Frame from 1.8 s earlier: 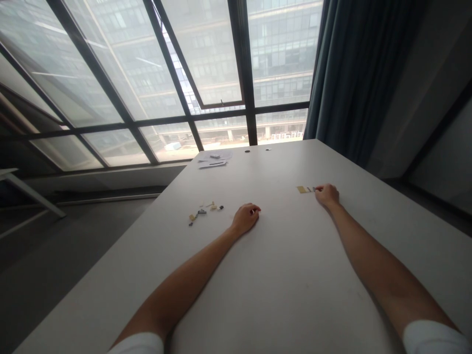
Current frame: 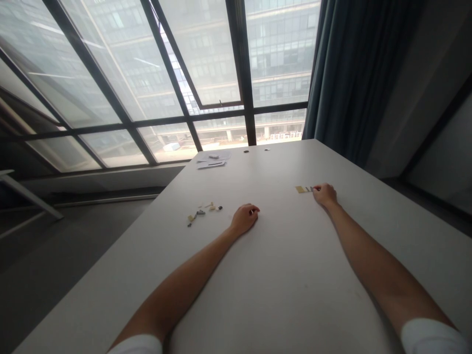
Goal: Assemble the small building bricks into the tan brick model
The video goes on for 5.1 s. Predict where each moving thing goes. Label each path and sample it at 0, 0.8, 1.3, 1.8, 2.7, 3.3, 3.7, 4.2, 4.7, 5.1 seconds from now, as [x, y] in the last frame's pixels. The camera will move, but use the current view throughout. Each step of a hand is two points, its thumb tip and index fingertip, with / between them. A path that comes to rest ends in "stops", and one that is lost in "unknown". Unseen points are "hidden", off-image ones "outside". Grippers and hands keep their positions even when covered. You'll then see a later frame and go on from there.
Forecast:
left hand: [255, 212]/[260, 212] [255, 212]/[260, 212] [255, 212]/[260, 212] [258, 212]/[264, 208] [259, 214]/[263, 212] [259, 214]/[263, 212] [258, 213]/[261, 213] [226, 188]/[226, 187] [211, 206]/[211, 202] [212, 212]/[214, 209]
right hand: [315, 189]/[314, 188] [316, 189]/[313, 189] [319, 185]/[316, 183] [273, 197]/[267, 196] [266, 211]/[263, 212] stops

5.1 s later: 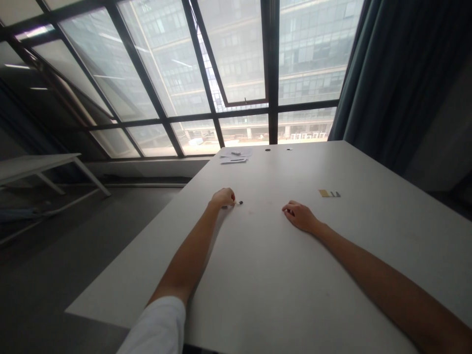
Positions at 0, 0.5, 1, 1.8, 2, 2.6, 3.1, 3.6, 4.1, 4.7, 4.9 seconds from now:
small tan brick: [232, 203] [234, 200] [274, 204] [281, 208] stops
left hand: [233, 205]/[234, 202] [233, 202]/[233, 200] [272, 204]/[273, 203] [279, 210]/[282, 203] [279, 209]/[282, 200] [279, 208]/[279, 207] stops

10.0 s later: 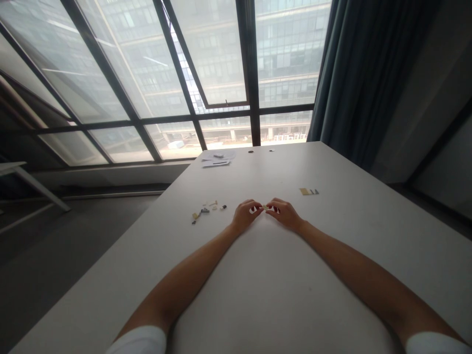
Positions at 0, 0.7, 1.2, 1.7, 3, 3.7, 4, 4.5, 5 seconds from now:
small tan brick: [265, 207] [294, 178] [328, 184] [324, 192] [322, 190] stops
right hand: [266, 210]/[266, 210] [295, 179]/[295, 179] [329, 187]/[330, 185] [324, 193]/[326, 193] [323, 191]/[322, 191] [322, 190]/[320, 190] [322, 190]/[320, 191] [326, 181]/[322, 181] [274, 202]/[270, 202]

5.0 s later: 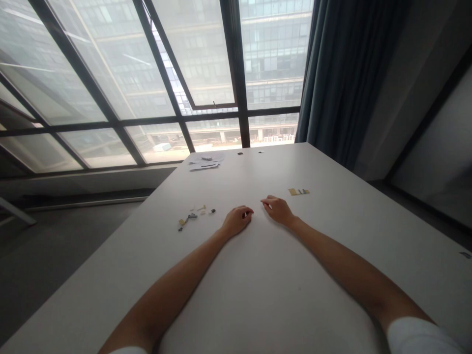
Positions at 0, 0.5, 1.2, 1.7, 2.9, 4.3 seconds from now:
tiny tan brick: [204, 206] [204, 206] [204, 206] hidden [210, 202] [257, 212]
left hand: [250, 214]/[254, 214] [251, 216]/[255, 217] [240, 203]/[242, 202] [205, 202]/[205, 201] [210, 202]/[208, 203] [258, 215]/[259, 213]
right hand: [264, 204]/[260, 203] [263, 212]/[259, 213] [263, 213]/[259, 213] [263, 212]/[260, 213] [263, 212]/[259, 213] [257, 213]/[258, 216]

